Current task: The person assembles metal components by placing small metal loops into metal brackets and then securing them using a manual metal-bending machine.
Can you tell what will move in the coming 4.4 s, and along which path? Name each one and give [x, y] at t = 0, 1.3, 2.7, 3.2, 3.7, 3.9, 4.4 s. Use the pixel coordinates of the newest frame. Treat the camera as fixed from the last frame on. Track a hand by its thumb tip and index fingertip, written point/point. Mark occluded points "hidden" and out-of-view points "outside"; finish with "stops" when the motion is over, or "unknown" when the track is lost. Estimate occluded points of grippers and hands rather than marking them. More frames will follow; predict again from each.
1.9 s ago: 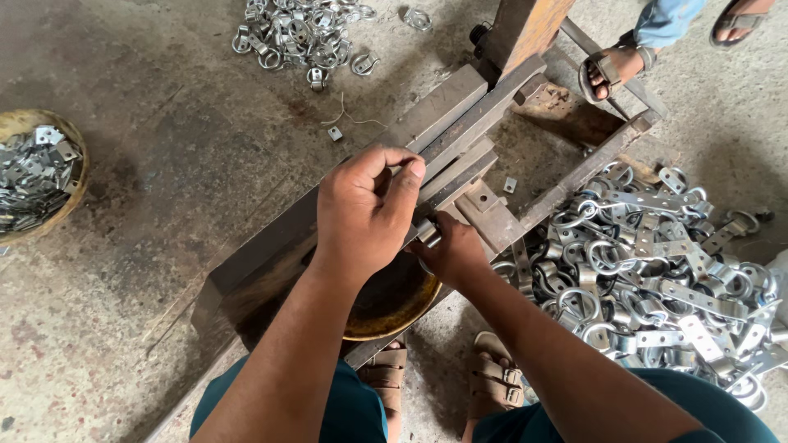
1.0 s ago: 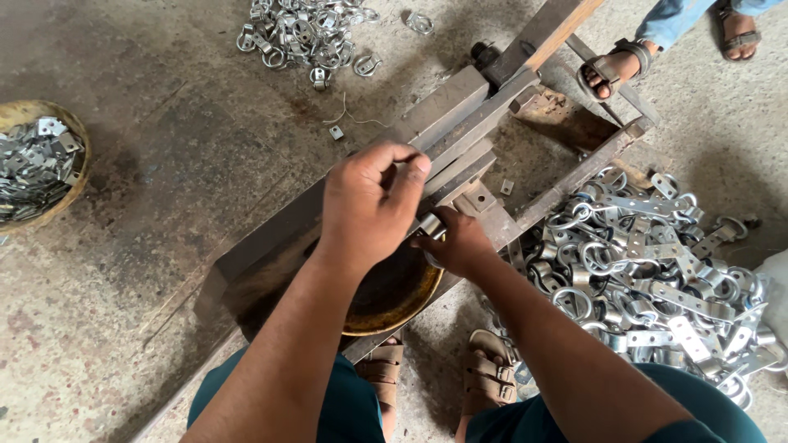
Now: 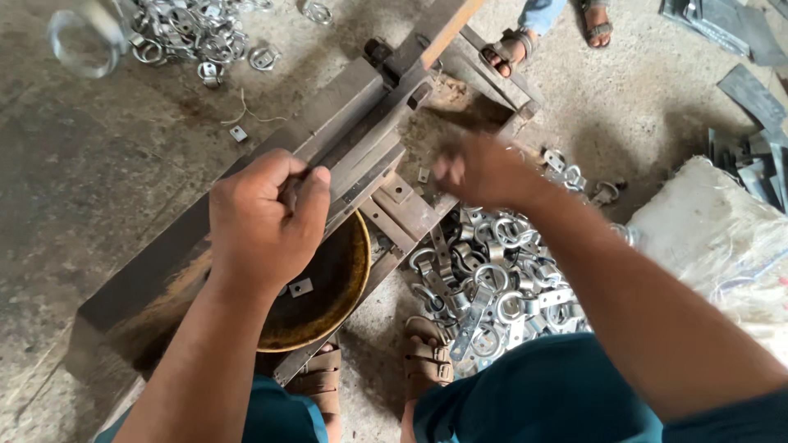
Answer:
short metal bracket with ring: [89, 37] [62, 85] stops
metal strap bracket with ring: hidden [435, 221] [374, 230] [372, 234] [374, 229] stops
left hand: [316, 168]/[303, 183] [439, 196]/[442, 204] [329, 148]/[329, 168] [328, 149]/[331, 167] [335, 150]/[322, 189] [339, 150]/[330, 183] [338, 149]/[314, 184]
right hand: [446, 171]/[455, 173] [458, 260]/[446, 221] [376, 261]/[384, 220] [369, 266]/[381, 224] [377, 260]/[381, 221] stops

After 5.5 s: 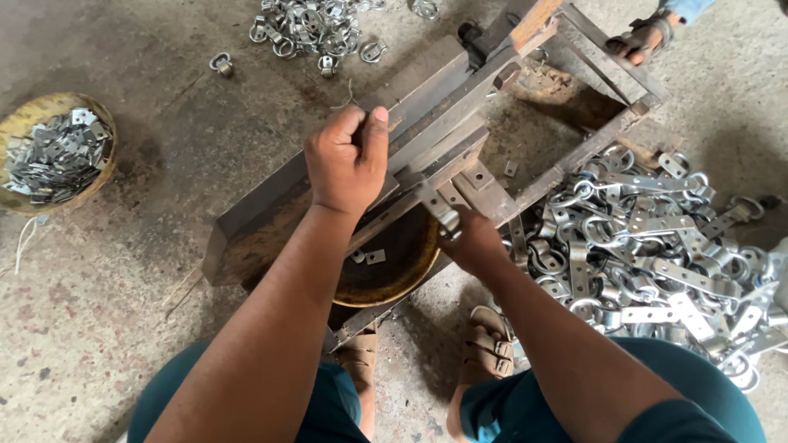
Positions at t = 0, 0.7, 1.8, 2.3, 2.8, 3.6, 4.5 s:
metal strap bracket with ring: [442, 210] [452, 186] [437, 200] [438, 198] [438, 195] [429, 195] [283, 8]
left hand: [383, 110]/[366, 139] [343, 195]/[301, 114] [352, 168]/[316, 151] [354, 166]/[310, 167] [353, 164]/[309, 174] [345, 163]/[299, 170] [340, 157]/[300, 167]
right hand: [438, 242]/[450, 206] [430, 211]/[459, 181] [407, 216]/[429, 185] [405, 212]/[429, 183] [407, 212]/[431, 181] [400, 209]/[422, 181] [365, 37]/outside

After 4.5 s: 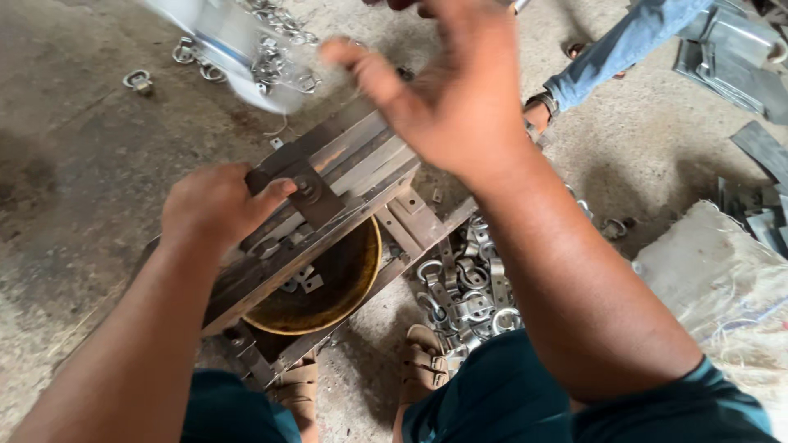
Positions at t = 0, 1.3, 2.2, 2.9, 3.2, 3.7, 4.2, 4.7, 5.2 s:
metal strap bracket with ring: [222, 37] [159, 83] stops
metal strap bracket with ring: hidden [529, 232] [450, 200] [384, 214] [378, 225] stops
left hand: [295, 187]/[249, 197] [276, 183]/[233, 190] [302, 180]/[252, 190] [315, 197]/[262, 181] [316, 199]/[264, 185] [317, 199]/[267, 186] [320, 201]/[263, 198] [313, 196]/[263, 188] [312, 197]/[257, 198]
right hand: [347, 83]/[384, 24] [546, 206]/[542, 199] [448, 209]/[447, 215] [372, 246]/[396, 208] [362, 247]/[384, 214] [361, 251]/[382, 218] [361, 248]/[384, 229] [365, 246]/[385, 218] [366, 245]/[387, 217]

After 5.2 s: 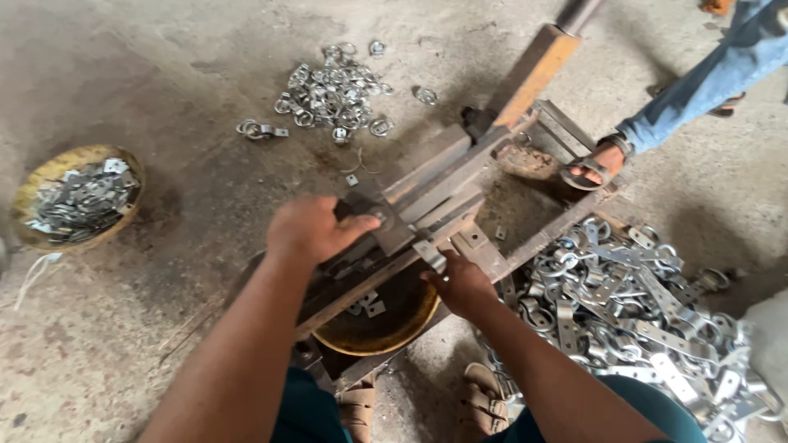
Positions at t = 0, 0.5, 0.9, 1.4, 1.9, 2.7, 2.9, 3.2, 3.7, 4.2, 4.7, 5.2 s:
metal strap bracket with ring: [431, 256] [451, 242] [459, 235] [442, 249] [432, 249] [432, 248] [432, 250] [434, 248] [438, 246] [453, 250] [401, 109] [294, 144]
right hand: [422, 274]/[443, 250] [440, 267]/[461, 246] [438, 253]/[466, 233] [414, 259]/[438, 235] [408, 259]/[435, 231] [410, 259]/[433, 229] [410, 259]/[433, 230] [412, 259]/[434, 230] [412, 261]/[435, 230] [429, 266]/[444, 236] [425, 107]/[444, 85] [615, 286]/[629, 272]

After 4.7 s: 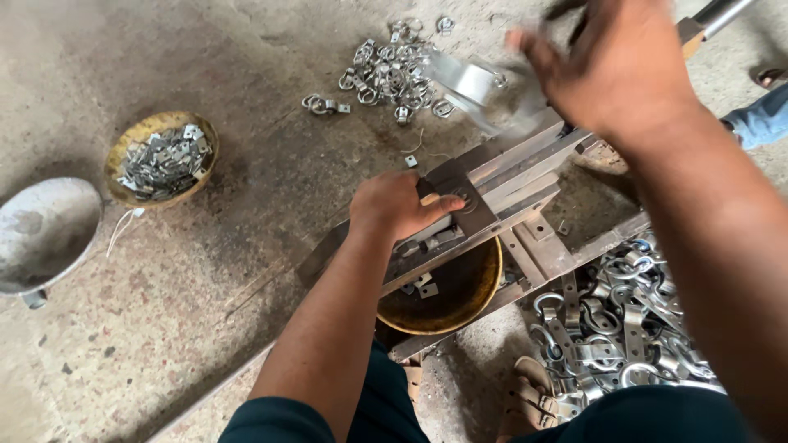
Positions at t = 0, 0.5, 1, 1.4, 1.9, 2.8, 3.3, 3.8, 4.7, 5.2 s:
metal strap bracket with ring: [470, 86] [358, 123] stops
metal strap bracket with ring: hidden hidden hidden hidden [716, 301] [602, 230] [527, 233] [489, 248] stops
left hand: [464, 208]/[410, 199] [464, 214]/[410, 204] [366, 194]/[346, 195] [354, 198]/[337, 198] [388, 203]/[347, 197] [426, 211]/[381, 198] [434, 215]/[378, 204] [442, 212]/[392, 201] [444, 219]/[395, 205] [438, 216]/[390, 200]
right hand: [525, 80]/[548, 55] [706, 291]/[725, 278] [694, 376]/[697, 361] [650, 361]/[683, 327] [727, 294]/[746, 249] [592, 229]/[587, 234] [521, 251]/[535, 235] [485, 261]/[491, 241] [475, 268]/[490, 241] [475, 266]/[495, 246]

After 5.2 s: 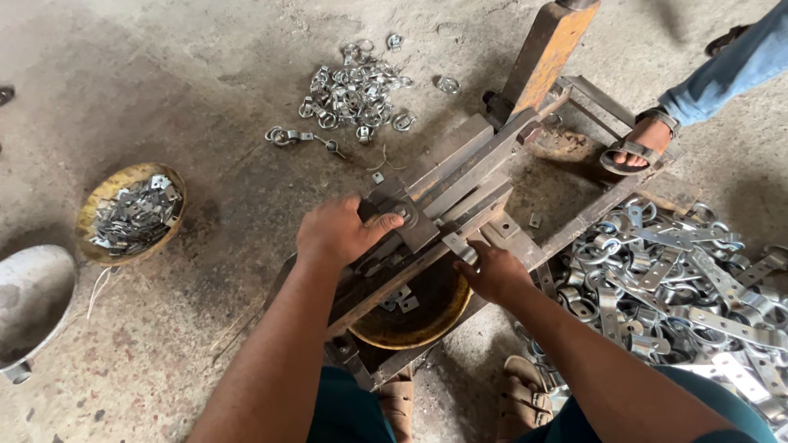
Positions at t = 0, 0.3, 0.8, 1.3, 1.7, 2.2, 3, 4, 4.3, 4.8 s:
metal strap bracket with ring: [462, 249] [459, 247] [455, 243] [455, 251] [455, 252] [451, 257] [448, 259] [450, 254] [463, 258] [468, 245]
right hand: [453, 265]/[471, 243] [453, 262]/[470, 242] [451, 261]/[468, 244] [451, 268]/[465, 244] [452, 268]/[465, 245] [448, 277]/[459, 257] [446, 280]/[459, 256] [449, 272]/[462, 249] [456, 274]/[472, 248] [468, 264]/[477, 236]

